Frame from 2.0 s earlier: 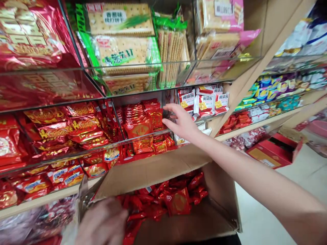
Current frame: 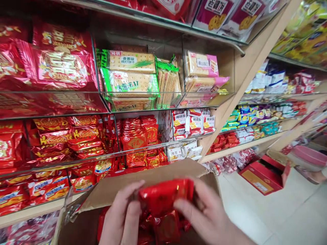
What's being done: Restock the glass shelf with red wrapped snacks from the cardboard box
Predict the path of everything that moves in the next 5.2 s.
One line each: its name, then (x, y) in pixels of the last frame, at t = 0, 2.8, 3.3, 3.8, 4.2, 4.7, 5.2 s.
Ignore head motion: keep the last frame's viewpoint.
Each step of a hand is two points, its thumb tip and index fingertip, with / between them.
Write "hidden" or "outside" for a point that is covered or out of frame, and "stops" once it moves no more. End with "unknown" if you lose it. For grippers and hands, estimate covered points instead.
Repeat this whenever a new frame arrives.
red snack packet: (166, 196) (156, 142) (156, 142) (162, 141) (160, 140) hidden hidden
red snack packet: hidden (149, 202) (155, 205) (194, 175) (199, 162) (157, 134) (153, 129)
left hand: (140, 194)/(144, 179) (159, 213)/(152, 199) (145, 186)/(146, 202) (161, 145)/(160, 144) (158, 143)/(155, 140) (156, 132)/(156, 129) (152, 130)/(152, 126)
right hand: (177, 199)/(173, 179) (164, 204)/(158, 205) (164, 208)/(163, 189) (200, 180)/(203, 168) (206, 164)/(208, 160) (163, 135)/(162, 127) (157, 136)/(159, 127)

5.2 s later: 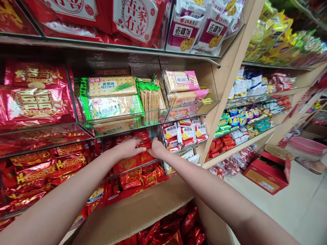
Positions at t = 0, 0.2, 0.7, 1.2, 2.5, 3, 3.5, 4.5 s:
red snack packet: (147, 146) (147, 147) (147, 152) (148, 157) (148, 157) (148, 157) hidden hidden
red snack packet: hidden hidden hidden hidden outside (154, 244) (152, 167) (146, 155)
left hand: (146, 147)/(146, 143) (147, 150)/(147, 143) (144, 169)/(149, 161) outside (140, 238)/(138, 211) unknown
right hand: (152, 152)/(153, 142) (148, 157)/(149, 150) (149, 155)/(151, 140) (153, 150)/(153, 137) outside (170, 230)/(166, 210) (163, 171)/(159, 166) (151, 162)/(155, 137)

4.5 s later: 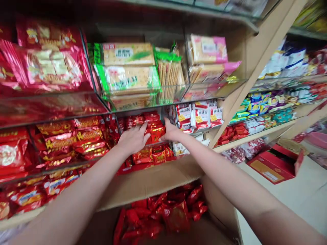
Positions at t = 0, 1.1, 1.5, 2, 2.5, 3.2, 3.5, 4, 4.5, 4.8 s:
red snack packet: hidden (167, 232) (166, 196) (170, 177) (156, 132) (157, 132) (158, 132) stops
red snack packet with gold emblem: (177, 216) (177, 216) (177, 216) (177, 216) (177, 216) (177, 216) (177, 216) (178, 217) (172, 220) (169, 204)
left hand: (151, 131)/(148, 120) (159, 227)/(160, 202) (164, 174)/(164, 180) (150, 168)/(151, 165) (149, 137)/(148, 126) (149, 138)/(149, 126) (152, 139)/(150, 124) (148, 243)/(158, 236) (167, 226)/(162, 225) (146, 190)/(151, 199)
right hand: (161, 140)/(165, 116) (184, 212)/(181, 212) (176, 183)/(175, 193) (178, 179)/(177, 169) (159, 129)/(153, 124) (154, 132)/(154, 119) (154, 133)/(156, 119) (187, 217)/(181, 202) (183, 220)/(180, 204) (184, 180)/(186, 190)

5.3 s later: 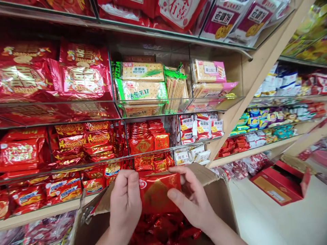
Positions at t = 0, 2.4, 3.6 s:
red snack packet with gold emblem: (159, 193) hidden (142, 120)
left hand: (137, 173)/(139, 182) (124, 183)/(125, 182) unknown
right hand: (170, 189)/(170, 180) (141, 114)/(142, 112) (201, 212)/(198, 214)

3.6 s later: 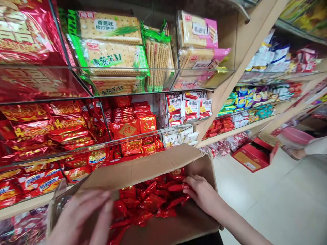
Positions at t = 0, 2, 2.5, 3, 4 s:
red snack packet: (177, 188) hidden hidden hidden (124, 106)

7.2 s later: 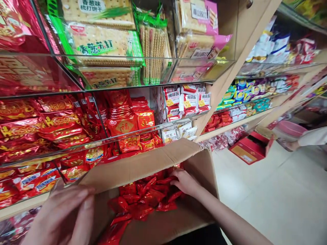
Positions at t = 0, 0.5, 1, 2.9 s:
red snack packet with gold emblem: (167, 180) (162, 191) (156, 184) (117, 106)
right hand: (173, 182)/(170, 179) (176, 176)/(178, 179) (178, 157)/(177, 172) (115, 96)/(115, 93)

